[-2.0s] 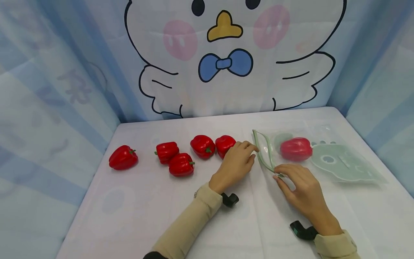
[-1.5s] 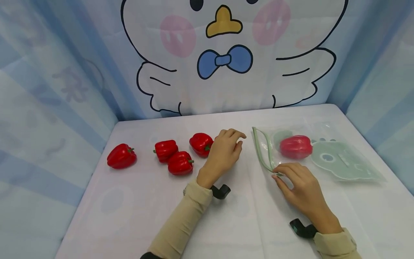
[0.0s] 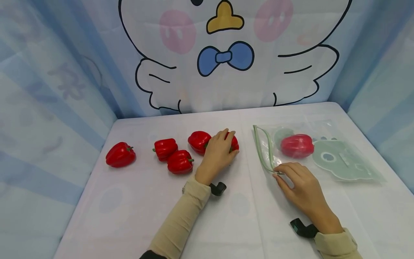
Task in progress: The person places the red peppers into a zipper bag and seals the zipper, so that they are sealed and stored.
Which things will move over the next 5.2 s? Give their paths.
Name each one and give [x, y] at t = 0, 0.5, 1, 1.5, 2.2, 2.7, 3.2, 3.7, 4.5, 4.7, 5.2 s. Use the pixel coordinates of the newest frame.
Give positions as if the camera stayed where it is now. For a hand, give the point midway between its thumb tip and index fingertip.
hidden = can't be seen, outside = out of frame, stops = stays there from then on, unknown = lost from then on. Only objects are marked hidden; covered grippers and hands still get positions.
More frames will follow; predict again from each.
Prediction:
red bell pepper: [230, 144] [229, 142] [230, 143] [234, 143] [235, 141] [245, 144] [255, 147] [259, 148] [266, 152] [267, 153] [271, 155]
left hand: [237, 142] [238, 143] [235, 141] [235, 135] [230, 133] [240, 136] [252, 137] [259, 138] [267, 144] [268, 145] [269, 148]

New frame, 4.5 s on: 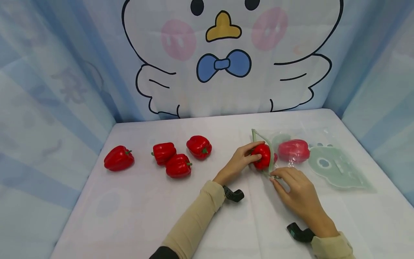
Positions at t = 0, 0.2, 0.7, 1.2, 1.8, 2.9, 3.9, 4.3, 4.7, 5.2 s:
red bell pepper: [263, 156] [263, 157] [267, 159] [269, 160] [274, 159] [289, 161] [298, 162] stops
red bell pepper: [294, 151] [294, 151] [294, 151] [295, 151] [298, 150] [305, 151] [311, 150] stops
left hand: [263, 149] [264, 149] [266, 152] [267, 153] [269, 154] [271, 160] [287, 159] [287, 159] [268, 154] [257, 153]

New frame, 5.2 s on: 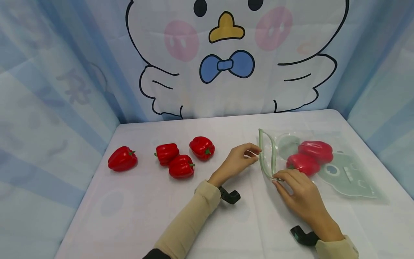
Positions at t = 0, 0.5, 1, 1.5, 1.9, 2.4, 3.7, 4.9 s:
red bell pepper: [202, 147] [202, 147] [202, 147] [202, 147] [202, 147] [203, 147] [206, 150] [231, 145]
left hand: [260, 154] [249, 151] [231, 140] [208, 130] [202, 129] [204, 135] [210, 148] [233, 143]

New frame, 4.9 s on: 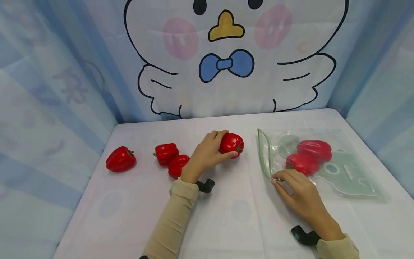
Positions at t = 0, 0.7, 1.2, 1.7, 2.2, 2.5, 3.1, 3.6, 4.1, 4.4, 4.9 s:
red bell pepper: [302, 164] [302, 164] [302, 164] [302, 164] [302, 164] [302, 164] [302, 164] [302, 164] [302, 164] [302, 164] [314, 169]
red bell pepper: [231, 145] [237, 147] [241, 151] [246, 154] [249, 158] [250, 157] [256, 157] [262, 153] [272, 152] [276, 150] [283, 151]
left hand: [233, 143] [237, 145] [241, 149] [246, 152] [248, 155] [247, 156] [253, 156] [258, 153] [267, 152] [270, 151] [276, 153]

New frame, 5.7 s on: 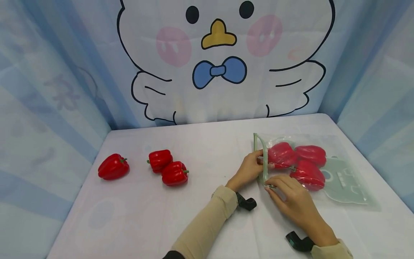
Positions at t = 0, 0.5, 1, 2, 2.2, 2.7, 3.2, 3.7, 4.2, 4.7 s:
left hand: [272, 159] [273, 159] [273, 159] [249, 160] [245, 162] [233, 164] [213, 160] [177, 139] [166, 146] [167, 152]

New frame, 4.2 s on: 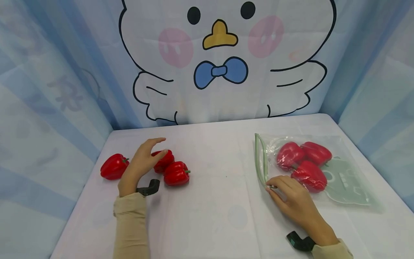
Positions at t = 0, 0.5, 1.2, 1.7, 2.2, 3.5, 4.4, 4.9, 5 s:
red bell pepper: [163, 160] [163, 160] [162, 160] [162, 160] [161, 157] [177, 147] [187, 148] [203, 150] [204, 150]
left hand: [168, 146] [169, 152] [167, 157] [167, 156] [166, 153] [180, 142] [190, 141] [204, 144] [206, 144]

